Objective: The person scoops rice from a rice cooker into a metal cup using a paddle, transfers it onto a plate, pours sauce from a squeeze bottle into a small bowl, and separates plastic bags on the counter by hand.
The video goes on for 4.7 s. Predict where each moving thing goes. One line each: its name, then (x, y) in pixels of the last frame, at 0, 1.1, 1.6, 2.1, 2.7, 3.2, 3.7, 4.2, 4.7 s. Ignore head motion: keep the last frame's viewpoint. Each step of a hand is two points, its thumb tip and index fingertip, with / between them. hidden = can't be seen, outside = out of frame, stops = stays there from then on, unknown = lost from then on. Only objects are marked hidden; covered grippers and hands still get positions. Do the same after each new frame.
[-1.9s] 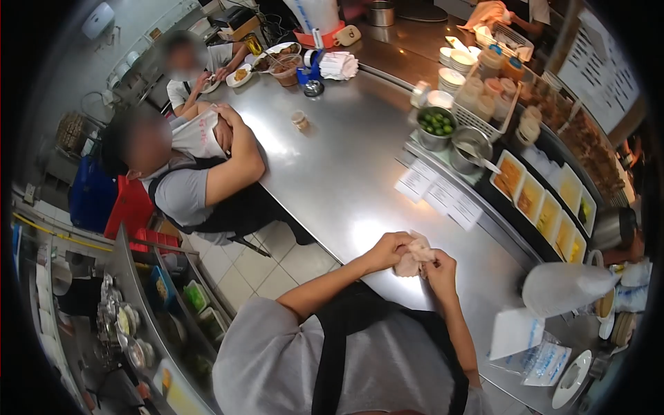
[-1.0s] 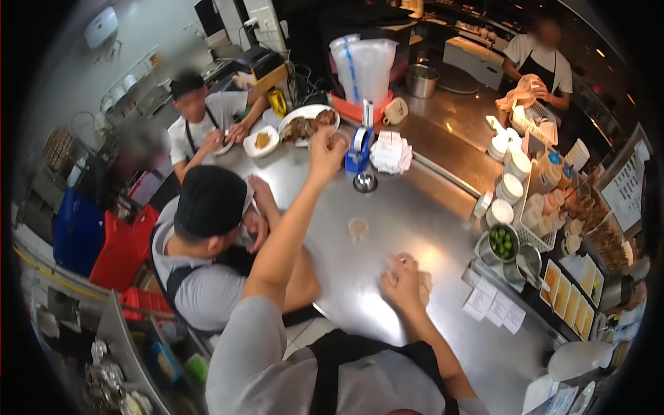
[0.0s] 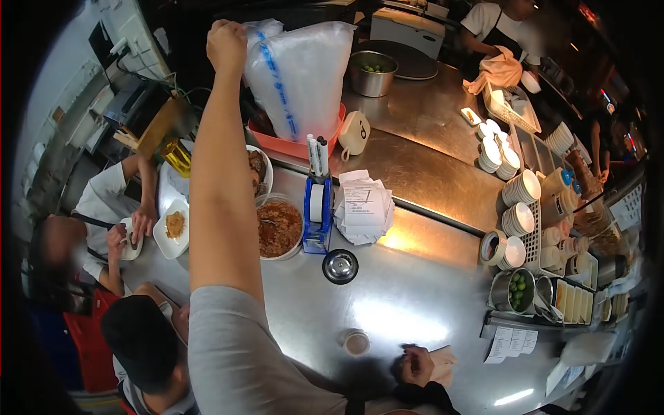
pink cloth: (441, 366) (443, 379) stops
small lidded sauce cup: (356, 341) (356, 341) (356, 341) (356, 341) (356, 341) (356, 341) (356, 341) (356, 341) (368, 380)
clear plastic bag: (265, 57) (495, 358) (474, 402) (440, 408) (445, 394) (428, 400) (429, 398) (323, 392) (361, 387)
left hand: (242, 24)/(239, 25) (462, 409)/(472, 399) (464, 401)/(468, 395) (437, 407)/(438, 403) (432, 407)/(431, 392) (411, 396)/(406, 381) outside/(421, 398) (320, 402)/(311, 394) (370, 393)/(356, 381)
right hand: (409, 357)/(408, 349) (497, 352)/(478, 342) (484, 406)/(495, 391) (456, 407)/(451, 403) (456, 386)/(463, 376) (452, 405)/(456, 387) (439, 378)/(447, 362) (372, 374)/(365, 362) (379, 407)/(364, 396)

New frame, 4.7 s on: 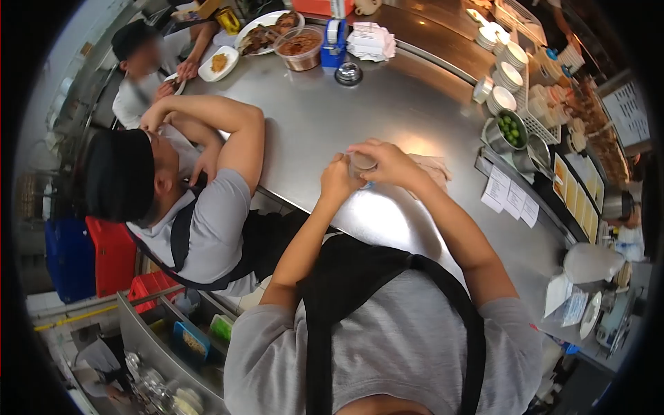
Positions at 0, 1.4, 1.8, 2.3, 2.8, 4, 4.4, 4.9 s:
small lidded sauce cup: (362, 162) (366, 162) (382, 165) (380, 154) (385, 173) (391, 196) stops
clear plastic bag: (355, 169) (367, 158) (376, 162) (376, 147) (380, 163) (389, 194) (390, 191) (399, 181)
left hand: (363, 180)/(351, 161) (356, 159)/(352, 148) (354, 161)/(341, 118) (397, 183)/(396, 157) (389, 188)/(388, 178) (375, 191)/(378, 181) (374, 197)/(377, 186) (384, 189)/(388, 185)
right hand: (368, 173)/(353, 148) (378, 184)/(382, 146) (376, 186)/(373, 164) (373, 158)/(370, 145) (369, 177)/(374, 173) (392, 197)/(400, 206) (404, 181)/(407, 194) (419, 158)/(417, 168)

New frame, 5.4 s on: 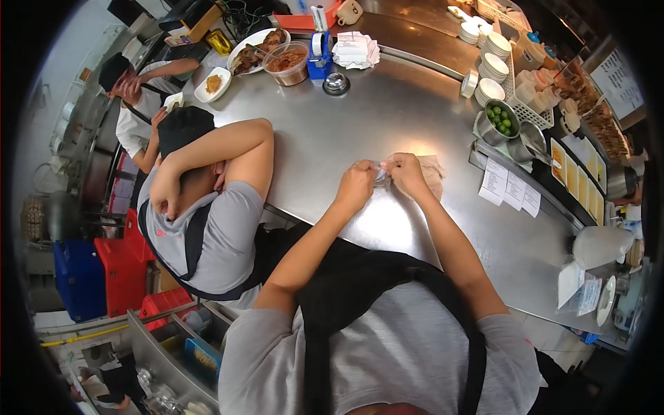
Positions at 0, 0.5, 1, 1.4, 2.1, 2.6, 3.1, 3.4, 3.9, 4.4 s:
pink cloth: (428, 174) (428, 174) (428, 174) (428, 174) (428, 174) (428, 174) (420, 171) (397, 207) (521, 279) (498, 252)
small lidded sauce cup: (382, 181) (380, 178) (382, 184) (384, 180) (383, 184) (383, 191) (365, 192) (365, 194) (363, 141) (353, 124)
clear plastic bag: (382, 175) (379, 172) (385, 178) (387, 178) (383, 181) (383, 188) (365, 191) (368, 193) (366, 140) (355, 126)
left hand: (372, 178)/(377, 174) (379, 181)/(381, 178) (386, 180)/(380, 176) (383, 176)/(381, 168) (375, 177)/(377, 170) (378, 189)/(378, 180) (367, 193)/(369, 187) (379, 196)/(376, 177) (378, 144)/(375, 131) (415, 43)/(415, 21)
right hand: (386, 163)/(387, 167) (381, 167)/(384, 159) (387, 175)/(386, 159) (391, 187)/(386, 170) (393, 168)/(390, 176) (387, 172)/(383, 184) (393, 169)/(390, 166) (413, 215)/(417, 195) (535, 280)/(534, 282) (513, 241)/(519, 239)

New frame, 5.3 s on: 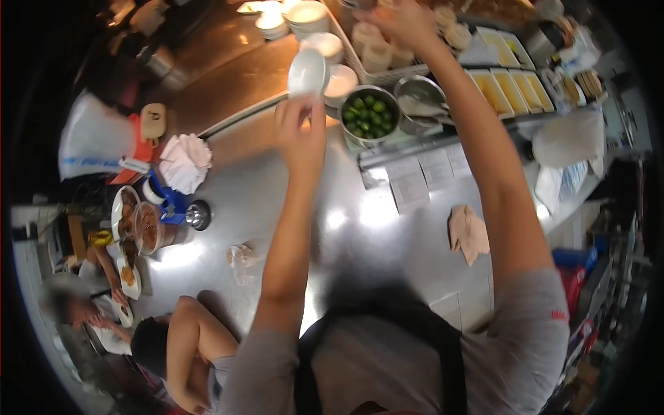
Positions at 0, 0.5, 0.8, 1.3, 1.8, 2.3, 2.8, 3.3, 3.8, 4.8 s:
small white bowl: (308, 75) (327, 250) (333, 254) (348, 263) (398, 272) (396, 270) (399, 269) (394, 269) (396, 269) (323, 171)
squeeze bottle of brown sauce: hidden hidden hidden (439, 274) (477, 278) (474, 277) (479, 276) (479, 275) (466, 281) (434, 239)
left hand: (319, 106)/(315, 101) (328, 273)/(327, 265) unknown
right hand: (366, 21)/outside (338, 5)/outside unknown

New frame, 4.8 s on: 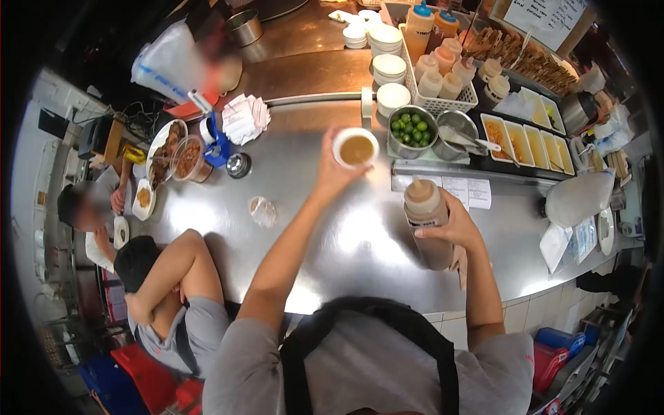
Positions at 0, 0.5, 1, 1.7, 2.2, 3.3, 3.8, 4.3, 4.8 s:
pink cloth: (460, 264) (460, 264) (460, 264) (460, 264) (460, 264) (460, 264) (473, 265) (474, 270) (473, 257)
small white bowl: (355, 149) (354, 60) (355, 55) stops
squeeze bottle of brown sauce: (428, 223) (491, 77) (437, 32) hidden hidden hidden hidden hidden hidden
flat stack of plastic bags: (555, 246) (555, 246) (555, 246) (555, 246) (555, 246) (555, 246) (555, 246) (546, 231) (544, 240)
left hand: (371, 167)/(338, 123) (362, 68)/(333, 50) (349, 178)/(346, 174) (358, 180)/(350, 175) (271, 254)/(254, 236) (410, 275)/(415, 267) (473, 263)/(473, 257) (499, 283)/(504, 274) (480, 251)/(472, 240)
right hand: (419, 235)/(423, 198) (487, 72)/(511, 55) (427, 32)/(430, 19) (420, 203)/(420, 206) (415, 256)/(417, 258) (443, 322)/(447, 317) (479, 282)/(480, 278) (561, 221)/(564, 211) (559, 235)/(561, 230)

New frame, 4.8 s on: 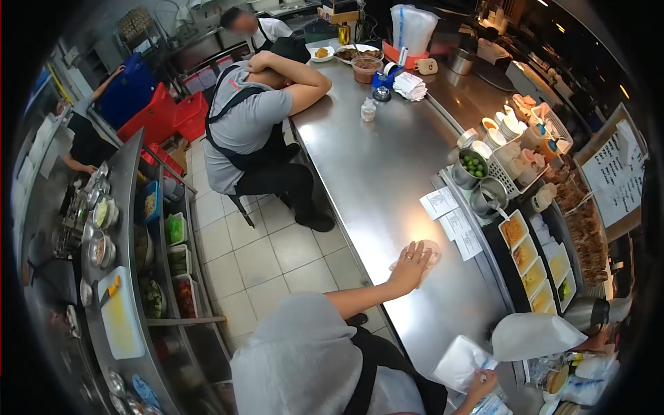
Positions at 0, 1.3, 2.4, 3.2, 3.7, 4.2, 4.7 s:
pink cloth: (420, 257) (451, 310) (451, 310) (451, 310) (451, 310) (451, 310) (460, 339)
flat stack of plastic bags: (464, 365) (471, 380) (483, 375) stops
clear plastic bag: hidden hidden (508, 400) (546, 323) (522, 307) (535, 318) (535, 318)
left hand: (425, 272)/(431, 251) (477, 370)/(477, 370) (501, 389)/(492, 389) (524, 300)/(523, 302) (499, 306)/(500, 307) (474, 316)/(480, 310) (444, 338)/(447, 330)
right hand: (479, 372)/(485, 371) (482, 381)/(504, 363) (533, 376)/(522, 383) (561, 323)/(555, 321) (518, 321)/(511, 324) (518, 346)/(506, 341) (456, 348)/(461, 344)

